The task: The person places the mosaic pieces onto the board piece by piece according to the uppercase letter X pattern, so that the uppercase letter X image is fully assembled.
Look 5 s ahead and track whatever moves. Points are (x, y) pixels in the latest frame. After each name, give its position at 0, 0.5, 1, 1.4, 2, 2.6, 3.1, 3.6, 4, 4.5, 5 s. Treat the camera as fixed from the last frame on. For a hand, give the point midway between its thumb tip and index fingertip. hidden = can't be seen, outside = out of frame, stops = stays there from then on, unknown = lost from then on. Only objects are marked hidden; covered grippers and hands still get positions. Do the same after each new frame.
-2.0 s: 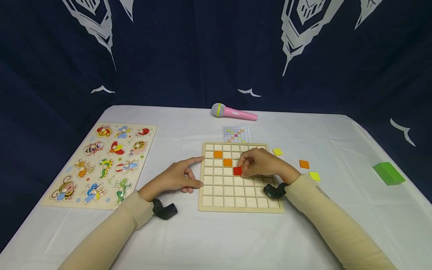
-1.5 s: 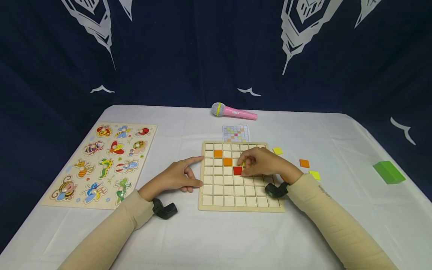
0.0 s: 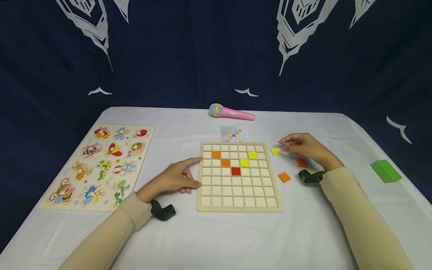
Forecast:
yellow square mosaic tile: (275, 151) (275, 151) (276, 152) (275, 150) (265, 153) (251, 159) (241, 163) (232, 174) (228, 178) stops
right hand: (285, 146) (283, 149) (282, 152) (282, 151) (274, 155) (260, 161) (251, 165) (242, 175) (237, 180) stops

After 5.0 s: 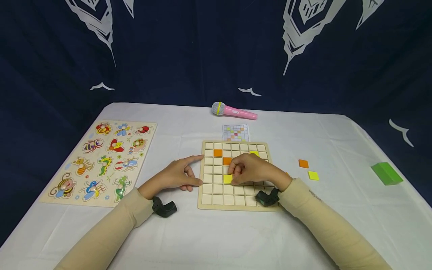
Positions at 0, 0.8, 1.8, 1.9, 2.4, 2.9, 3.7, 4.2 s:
orange square mosaic tile: (286, 177) (286, 177) (286, 177) (286, 177) (286, 178) (286, 176) (270, 169) (260, 175)
right hand: (237, 180) (263, 162) (292, 171) (293, 173) (294, 177) (295, 178) (278, 171) (268, 176)

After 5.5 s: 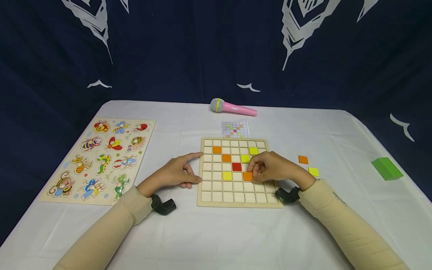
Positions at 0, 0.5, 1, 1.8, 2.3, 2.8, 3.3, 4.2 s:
yellow square mosaic tile: (313, 172) (313, 172) (313, 172) (313, 172) (313, 172) (314, 173) (309, 171) (285, 165)
right hand: (256, 179) (265, 169) (286, 159) (318, 161) (319, 169) (319, 172) (318, 173) (294, 167)

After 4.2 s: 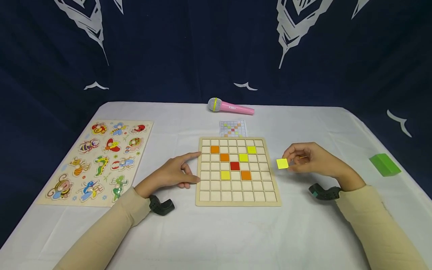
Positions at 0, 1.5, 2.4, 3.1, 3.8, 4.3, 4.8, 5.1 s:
yellow square mosaic tile: (282, 164) (229, 175) (215, 183) stops
right hand: (291, 165) (239, 175) (224, 184) (226, 180) (261, 159) (283, 147) (301, 149) (307, 152)

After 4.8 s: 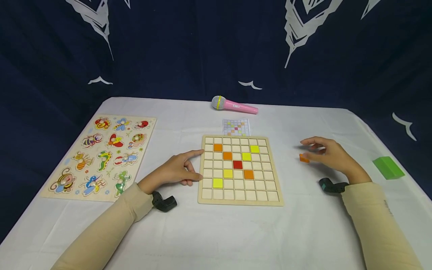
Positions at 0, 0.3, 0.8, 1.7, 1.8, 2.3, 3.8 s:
orange square mosaic tile: (304, 157) (304, 157) (305, 158) (295, 158) (292, 159) (280, 164) hidden
right hand: (305, 150) (310, 153) (313, 159) (303, 160) (300, 161) (289, 166) unknown

